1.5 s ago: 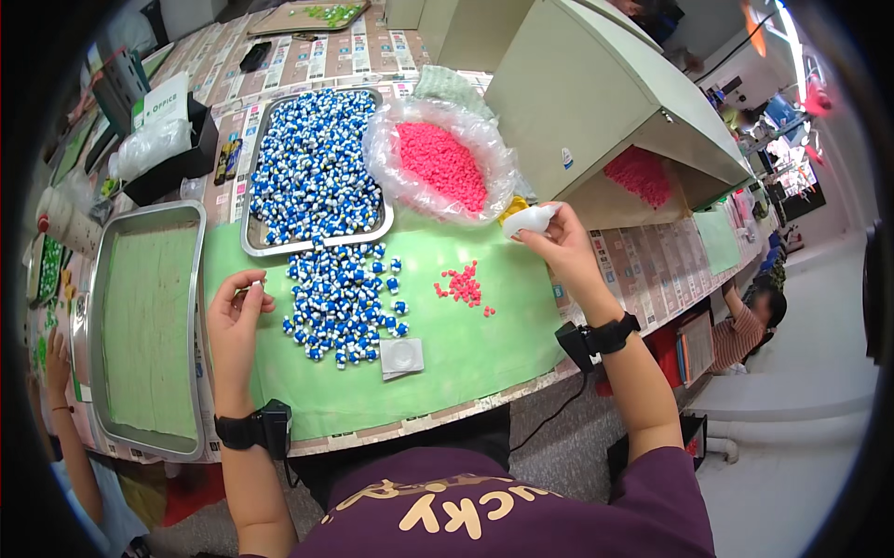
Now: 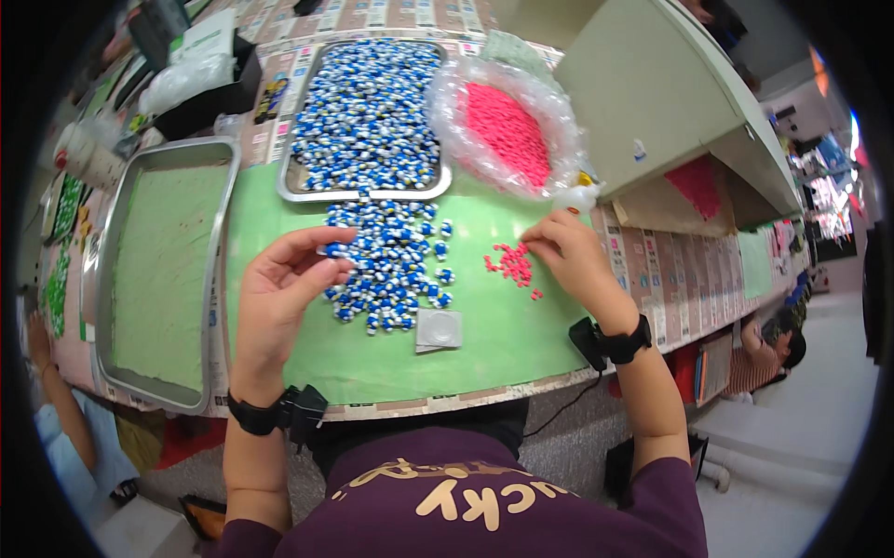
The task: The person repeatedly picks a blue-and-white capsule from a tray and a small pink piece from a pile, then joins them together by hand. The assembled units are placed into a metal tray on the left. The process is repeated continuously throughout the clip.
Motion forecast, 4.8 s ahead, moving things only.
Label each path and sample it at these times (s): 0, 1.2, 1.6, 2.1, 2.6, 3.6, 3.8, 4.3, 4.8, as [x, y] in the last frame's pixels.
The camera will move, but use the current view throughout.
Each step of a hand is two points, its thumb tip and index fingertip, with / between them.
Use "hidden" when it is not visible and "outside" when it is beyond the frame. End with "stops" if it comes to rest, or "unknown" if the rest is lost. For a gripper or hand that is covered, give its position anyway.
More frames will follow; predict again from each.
blue-and-white capsule figure: [335, 251] hidden hidden hidden hidden hidden [347, 303] [340, 303] [347, 300]
small pink piece: hidden [511, 349] [476, 349] [463, 350] [456, 341] [471, 322] [462, 328] [457, 325] [451, 323]
left hand: [332, 264]/[341, 231] [424, 342]/[438, 329] [455, 355]/[469, 338] [448, 351]/[452, 340] [437, 339]/[442, 329] [389, 316]/[388, 289] [360, 311]/[361, 286] stops
right hand: [533, 244]/[532, 236] [531, 327]/[520, 314] [484, 355]/[484, 329] [481, 359]/[484, 344] [468, 344]/[484, 329] [491, 319]/[494, 315] [486, 321]/[483, 319] [475, 316]/[466, 317] [479, 321]/[466, 319]

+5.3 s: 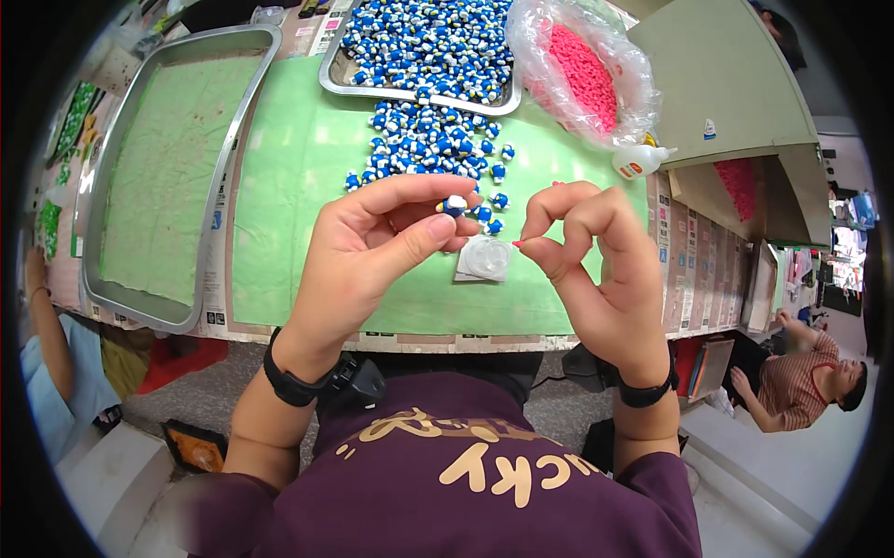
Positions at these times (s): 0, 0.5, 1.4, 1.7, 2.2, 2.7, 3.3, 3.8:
blue-and-white capsule figure: [451, 206] [480, 228] [486, 225] [492, 221] [502, 232] [504, 238] [509, 257] [498, 253]
small pink piece: [515, 243] [542, 270] [531, 278] [518, 252] [502, 245] hidden hidden hidden
left hand: [444, 218]/[463, 180] [461, 238]/[480, 202] [467, 243]/[476, 199] [466, 228]/[492, 200] [479, 245]/[494, 213] [482, 256]/[487, 220] [489, 285]/[497, 238] [483, 281]/[487, 250]
right hand: [532, 244]/[560, 244] [549, 267]/[592, 281] [536, 280]/[584, 299] [523, 260]/[574, 274] [512, 258]/[552, 261] [520, 258]/[550, 268] [519, 266]/[561, 277] [510, 264]/[541, 282]

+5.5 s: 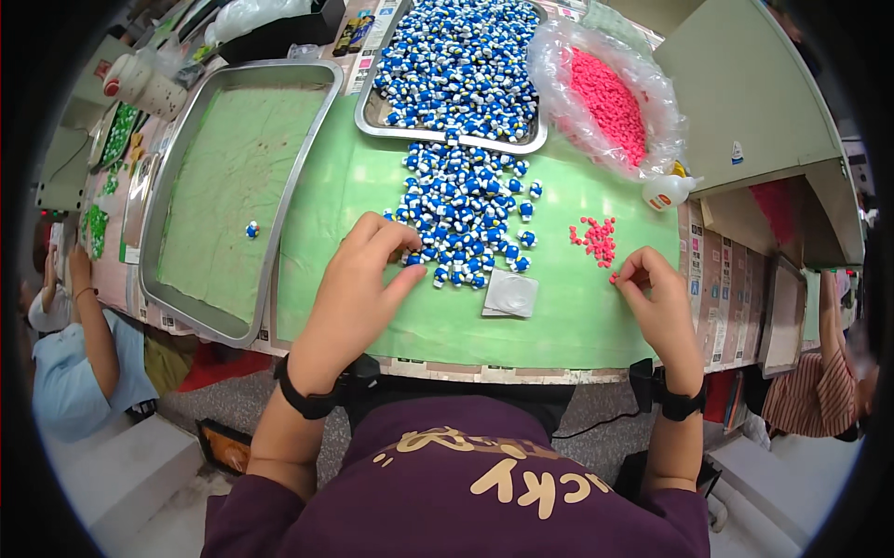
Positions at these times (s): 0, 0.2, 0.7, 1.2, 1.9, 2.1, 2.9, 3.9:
blue-and-white capsule figure: [412, 259] [411, 261] hidden hidden hidden hidden [418, 237] [480, 259]
small pink piece: [615, 278] [610, 270] [568, 308] [544, 306] [537, 282] [544, 284] hidden [541, 288]
left hand: [410, 269]/[405, 246] [418, 270]/[410, 255] [467, 289]/[483, 278] [526, 307]/[531, 302] [528, 283]/[524, 271] [537, 286]/[531, 273] [418, 249]/[428, 210] [473, 276]/[475, 234]
right hand: [623, 281]/[631, 275] [617, 279]/[623, 271] [589, 311]/[601, 302] [552, 315]/[570, 317] [546, 293]/[595, 290] [552, 289]/[599, 285] [566, 294]/[554, 290] [561, 290]/[581, 293]

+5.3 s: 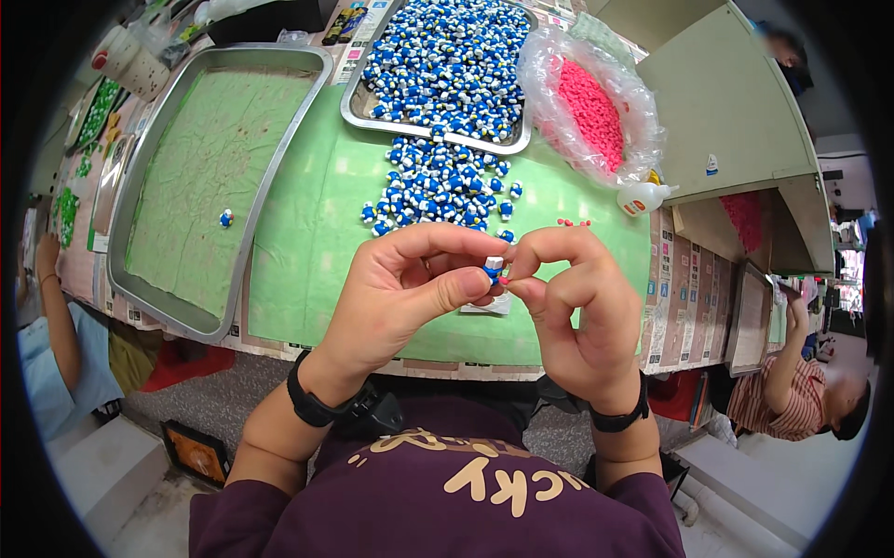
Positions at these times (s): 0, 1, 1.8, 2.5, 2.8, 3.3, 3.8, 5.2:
blue-and-white capsule figure: [492, 271] [501, 286] [223, 234] stops
blue-and-white capsule figure: hidden hidden hidden [402, 261] [379, 217] [393, 192] hidden hidden
small pink piece: hidden hidden hidden hidden hidden hidden [546, 304] [527, 295]
left hand: [481, 281]/[493, 245] [490, 303]/[495, 270] [319, 248]/[312, 220] [400, 274]/[404, 253] [375, 216]/[400, 187] [391, 199]/[414, 178] [524, 311]/[533, 302] [516, 288]/[524, 295]
right hand: [514, 290]/[546, 303] [497, 297]/[534, 285] [598, 266]/[606, 261] [590, 273]/[600, 269] [591, 276]/[597, 271] [590, 280]/[593, 274] [551, 313]/[580, 310] [532, 303]/[563, 303]

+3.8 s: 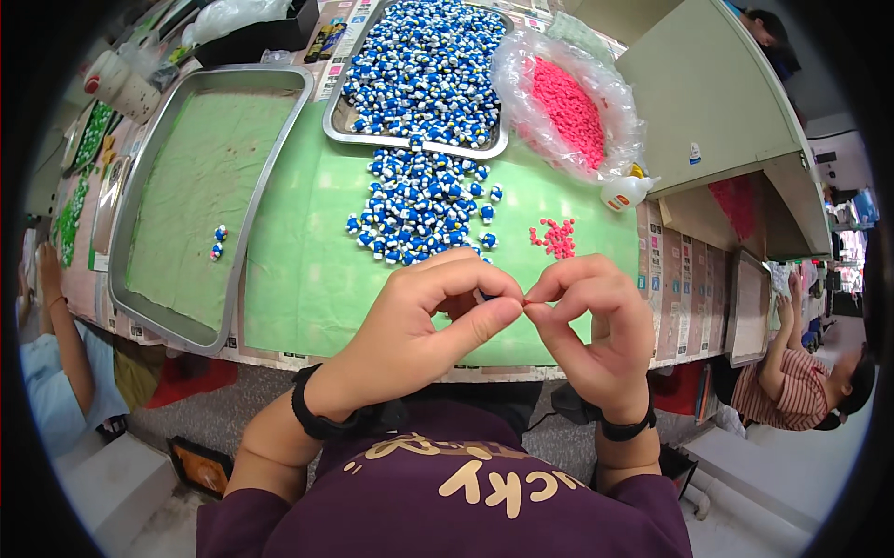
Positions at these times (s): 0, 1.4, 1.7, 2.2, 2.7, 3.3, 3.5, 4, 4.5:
blue-and-white capsule figure: hidden hidden hidden [410, 237] [412, 253] [430, 259] [440, 272] [431, 254] [469, 269]
small pink piece: [524, 303] [503, 294] [504, 289] hidden hidden [496, 292] [504, 287] [512, 286] [480, 279]
left hand: [503, 311]/[512, 301] [492, 288]/[502, 295] [492, 282]/[504, 285] [406, 249]/[431, 215] [409, 265]/[422, 233] [424, 270]/[441, 241] [436, 281]/[452, 257] [429, 266]/[442, 226] [442, 272]/[461, 245]
right hand: [530, 311]/[557, 306] [509, 303]/[535, 300] [513, 289]/[537, 297] [524, 290]/[521, 284] [512, 290]/[510, 286] [514, 293]/[532, 280] [517, 285]/[547, 277] [522, 284]/[566, 271] [493, 277]/[541, 277]

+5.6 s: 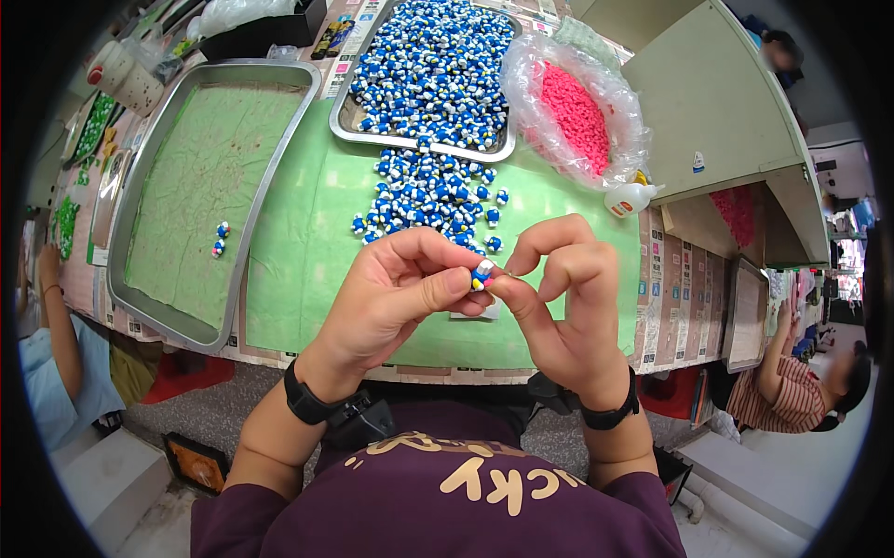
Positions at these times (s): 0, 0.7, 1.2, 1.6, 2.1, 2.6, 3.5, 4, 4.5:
blue-and-white capsule figure: [481, 275] [481, 280] [207, 215] [211, 202] [211, 202] [211, 202] hidden hidden hidden
blue-and-white capsule figure: hidden hidden hidden [360, 223] [334, 231] [340, 248] hidden hidden hidden
left hand: [458, 274]/[470, 264] [456, 278]/[469, 265] [206, 218]/[201, 207] [353, 233]/[351, 200] [341, 243]/[332, 228] [339, 243]/[336, 218] unknown
right hand: [494, 281]/[536, 284] [491, 285]/[524, 283] [607, 250]/[636, 259] [602, 269]/[613, 268] [577, 275]/[583, 272] [563, 281]/[563, 270] [555, 290]/[553, 280] [552, 288]/[557, 285] [485, 322]/[502, 323]

